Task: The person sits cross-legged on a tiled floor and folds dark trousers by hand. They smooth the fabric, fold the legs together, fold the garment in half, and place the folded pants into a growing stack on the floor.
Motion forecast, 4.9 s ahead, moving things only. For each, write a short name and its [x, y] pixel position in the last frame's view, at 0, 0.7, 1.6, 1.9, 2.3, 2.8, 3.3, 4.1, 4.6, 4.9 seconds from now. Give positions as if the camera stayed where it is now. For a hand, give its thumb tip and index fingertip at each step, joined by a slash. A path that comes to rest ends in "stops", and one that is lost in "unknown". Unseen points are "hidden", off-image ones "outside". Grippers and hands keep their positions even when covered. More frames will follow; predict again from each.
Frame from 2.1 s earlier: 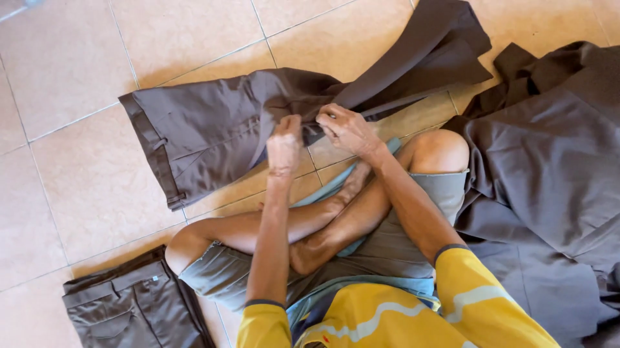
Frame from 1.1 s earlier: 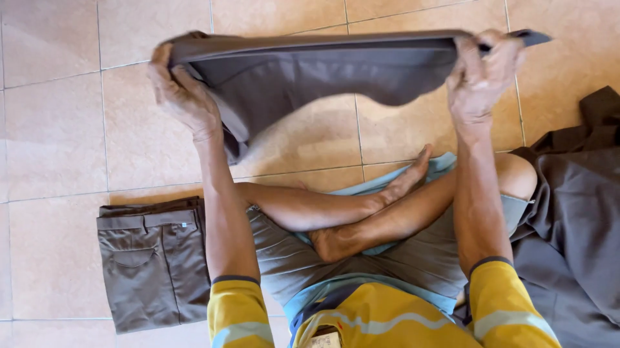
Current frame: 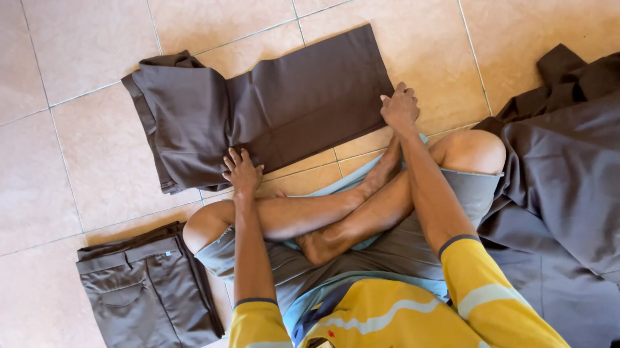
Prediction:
dark brown trousers: [260, 114] [268, 110] [274, 110] [270, 112] [263, 118] [268, 116] [276, 114] [276, 113] [248, 123] [256, 113]
left hand: [263, 167]/[243, 150] [256, 159]/[240, 148] [272, 173]/[273, 172] [273, 163]/[268, 167] [277, 151]/[247, 141] [280, 145]/[250, 130] [288, 172]/[290, 166] [300, 169]/[300, 151] [302, 167]/[303, 155] [308, 165]/[309, 156]
right hand: [383, 97]/[400, 89] [406, 78]/[412, 89] [417, 74]/[410, 94] [406, 100]/[411, 99] [404, 100]/[411, 96] [405, 87]/[413, 88] [406, 81]/[412, 96] [405, 73]/[408, 78] [343, 110]/[359, 105] [371, 94]/[378, 89]

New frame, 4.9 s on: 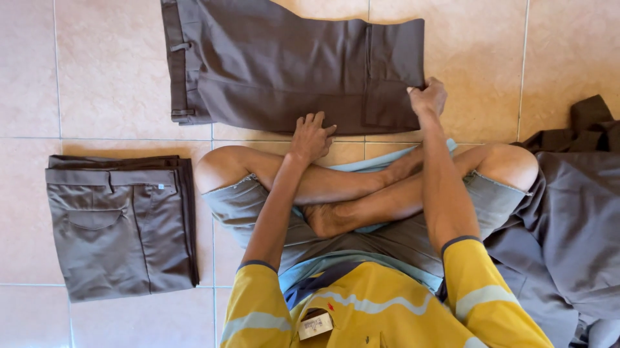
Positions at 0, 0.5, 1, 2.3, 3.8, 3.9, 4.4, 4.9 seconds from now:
dark brown trousers: [293, 70] [314, 68] [306, 65] [353, 62] [292, 62] [290, 63] [303, 69] [303, 73]
left hand: [331, 139]/[335, 130] [380, 143]/[386, 126] [384, 145]/[392, 127] [369, 122]/[364, 120] [304, 112]/[299, 86] [302, 111]/[298, 85] [318, 104]/[310, 98] [308, 105]/[304, 93]
right hand: [411, 88]/[419, 85] [404, 94]/[431, 86] [421, 64]/[420, 52] [392, 113]/[400, 100] [382, 106]/[381, 95] [410, 94]/[418, 83] [429, 88]/[445, 90] [430, 88]/[435, 91]

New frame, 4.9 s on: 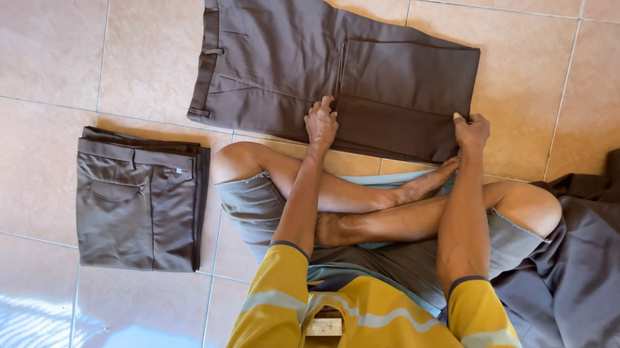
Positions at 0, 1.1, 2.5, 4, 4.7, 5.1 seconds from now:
dark brown trousers: [334, 82] [330, 77] [355, 78] [340, 14] [369, 73] [371, 77]
left hand: [334, 114]/[332, 102] [369, 155]/[367, 149] [288, 102]/[282, 101] [363, 29]/[385, 5] [353, 136]/[348, 121] [366, 137]/[362, 124]
right hand: [459, 114]/[465, 118] [320, 65]/[312, 57] [408, 111]/[418, 120] [421, 110]/[409, 113] [406, 120]/[416, 120] [408, 122]/[413, 128]

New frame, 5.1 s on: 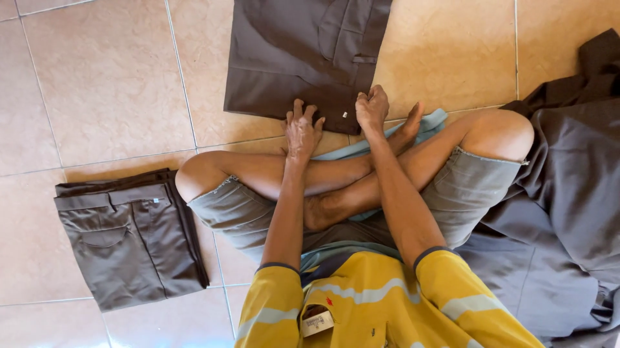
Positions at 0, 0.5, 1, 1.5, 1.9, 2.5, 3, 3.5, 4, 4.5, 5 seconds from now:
dark brown trousers: [308, 58] [324, 54] [324, 57] [315, 53] [315, 51] [312, 57] [279, 64] [294, 63] [297, 62] [294, 69] [206, 125]
left hand: [323, 121]/[315, 109] [291, 109]/[284, 104] [317, 133]/[308, 136] [271, 67]/[254, 52] [268, 57]/[246, 41] [284, 104]/[257, 83] [267, 104]/[245, 84] [275, 116]/[256, 96] [255, 95]/[233, 97] [255, 96]/[237, 87] [170, 150]/[161, 162]
right hand: [362, 92]/[368, 97] [387, 83]/[405, 66] [370, 95]/[381, 62] [323, 146]/[312, 129] [325, 145]/[311, 127] [324, 137]/[320, 126] [329, 102]/[335, 81] [366, 81]/[379, 81] [363, 66]/[379, 72] [365, 61]/[371, 61] [302, 38]/[305, 38]

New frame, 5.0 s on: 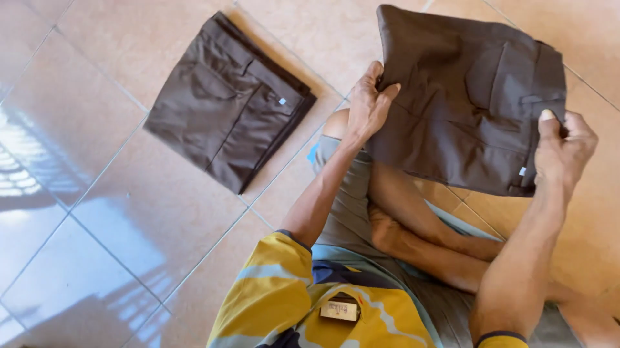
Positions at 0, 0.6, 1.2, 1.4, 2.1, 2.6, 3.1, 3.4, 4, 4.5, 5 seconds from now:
dark brown trousers: [465, 104] [195, 79] [198, 98] [203, 99] [244, 92] stops
left hand: [393, 86]/[377, 87] [141, 116]/[131, 133] [194, 156]/[198, 163] [194, 156]/[197, 164] [269, 99]/[245, 91] [482, 86]/[468, 47] outside [609, 246]/outside [549, 205]/[578, 191] [570, 259]/[595, 239] outside
right hand: [547, 114]/[545, 115] [279, 14]/[289, 23] [261, 84]/[250, 61] [261, 87]/[253, 65] [343, 59]/[361, 34] [598, 160]/outside outside [555, 282]/outside [541, 264]/[561, 271] [516, 278]/[536, 278] outside

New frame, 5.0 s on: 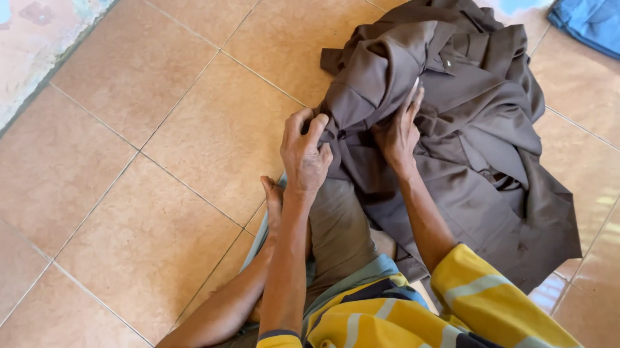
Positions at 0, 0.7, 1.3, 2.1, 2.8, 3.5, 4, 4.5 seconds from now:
dark brown trousers: [392, 102] [162, 189] [166, 237] [142, 269] [101, 290] [120, 273] [115, 255] [115, 270]
left hand: [319, 133]/[325, 118] [141, 239]/[121, 254] [176, 267]/[163, 280] [173, 265]/[153, 273] [172, 246]/[140, 273] [219, 246]/[196, 239] [156, 270]/[157, 264] [187, 254]/[183, 255]
right hand: [375, 128]/[413, 83] [189, 129]/[173, 110] [259, 188]/[226, 163] [219, 206]/[223, 198] [236, 241]/[220, 209] [215, 219]/[218, 217] [225, 220]/[226, 209] [251, 217]/[236, 207]

